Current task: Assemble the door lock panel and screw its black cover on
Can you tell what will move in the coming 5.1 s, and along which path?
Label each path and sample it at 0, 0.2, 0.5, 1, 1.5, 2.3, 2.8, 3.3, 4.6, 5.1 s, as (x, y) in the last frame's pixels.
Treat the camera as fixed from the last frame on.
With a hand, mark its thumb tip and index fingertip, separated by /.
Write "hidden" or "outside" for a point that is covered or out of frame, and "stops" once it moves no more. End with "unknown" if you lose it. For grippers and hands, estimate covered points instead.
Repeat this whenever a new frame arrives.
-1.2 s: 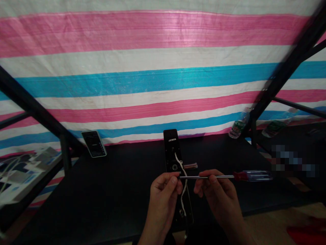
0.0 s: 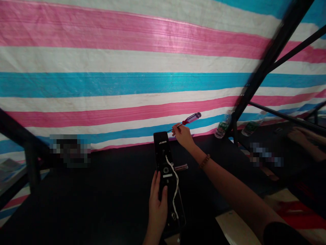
screwdriver with red and clear purple handle: (184, 123) (180, 120) (167, 118) (167, 116) (168, 115) (167, 116) (170, 116) (173, 120) (222, 185) (204, 185)
left hand: (164, 185)/(160, 172) (163, 185)/(160, 172) (164, 185)/(160, 172) (163, 185)/(160, 172) (163, 185)/(159, 172) (163, 185)/(159, 172) (163, 185)/(159, 173) (164, 186)/(159, 173) (140, 176)/(140, 176) (164, 192)/(163, 193)
right hand: (173, 126)/(173, 131) (171, 126)/(171, 130) (163, 125)/(167, 129) (164, 124)/(163, 125) (163, 124)/(163, 124) (163, 123)/(165, 125) (167, 122)/(167, 124) (166, 124)/(167, 125) (209, 179)/(207, 178) (195, 186)/(192, 187)

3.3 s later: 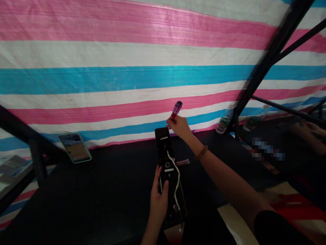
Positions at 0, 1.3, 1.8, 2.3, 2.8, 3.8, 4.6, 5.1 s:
screwdriver with red and clear purple handle: (173, 116) (222, 178) (204, 179) (211, 182) (217, 192) (220, 205) (183, 168) (160, 151)
left hand: (165, 180)/(161, 168) (142, 171)/(142, 171) (165, 186)/(165, 187) (169, 185)/(167, 184) (166, 186)/(165, 184) (156, 190)/(159, 188) (165, 186)/(161, 176) (167, 188)/(161, 177)
right hand: (167, 120)/(167, 121) (209, 173)/(208, 172) (196, 180)/(193, 180) (201, 180)/(198, 180) (199, 190)/(193, 189) (197, 203)/(190, 197) (170, 169)/(166, 168) (152, 156)/(155, 161)

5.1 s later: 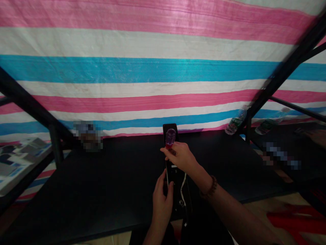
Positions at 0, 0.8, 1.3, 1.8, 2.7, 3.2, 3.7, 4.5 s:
screwdriver with red and clear purple handle: (169, 146) (169, 141) (180, 147) (179, 147) (182, 144) (179, 145) (180, 145) (176, 144)
left hand: (173, 182)/(167, 171) (165, 151)/(161, 143) (168, 153)/(165, 147) stops
right hand: (160, 150)/(164, 155) (165, 149)/(163, 154) (169, 152)/(167, 154) (168, 153)/(167, 156) (173, 151)/(169, 148) (172, 152)/(167, 149) (171, 153)/(168, 151) (171, 152)/(168, 153)

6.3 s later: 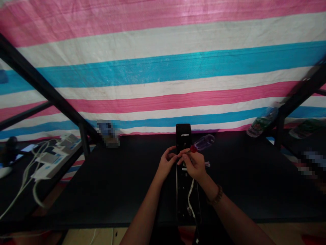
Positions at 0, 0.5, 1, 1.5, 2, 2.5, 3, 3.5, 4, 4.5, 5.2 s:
screwdriver with red and clear purple handle: (194, 149) (201, 150) (197, 144) (202, 138) (212, 137) (214, 137) (210, 140) stops
left hand: (178, 155)/(177, 147) (178, 155)/(176, 147) (178, 155)/(177, 147) (179, 156)/(176, 147) (180, 158)/(176, 146) (179, 158)/(176, 147) (148, 142)/(146, 139) (118, 131)/(115, 127) (166, 146)/(168, 145) (169, 149)/(172, 151) (170, 150)/(172, 152)
right hand: (183, 155)/(179, 156) (182, 152)/(180, 155) (184, 152)/(182, 155) (186, 146)/(187, 150) (197, 140)/(196, 143) (208, 137)/(205, 140) (207, 138)/(204, 141) stops

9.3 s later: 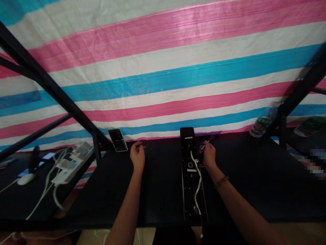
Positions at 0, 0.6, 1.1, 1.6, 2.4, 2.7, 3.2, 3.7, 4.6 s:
screwdriver with red and clear purple handle: (209, 141) (209, 141) (208, 141) (209, 141) (209, 142) (208, 141) (209, 141) (208, 141) (216, 137)

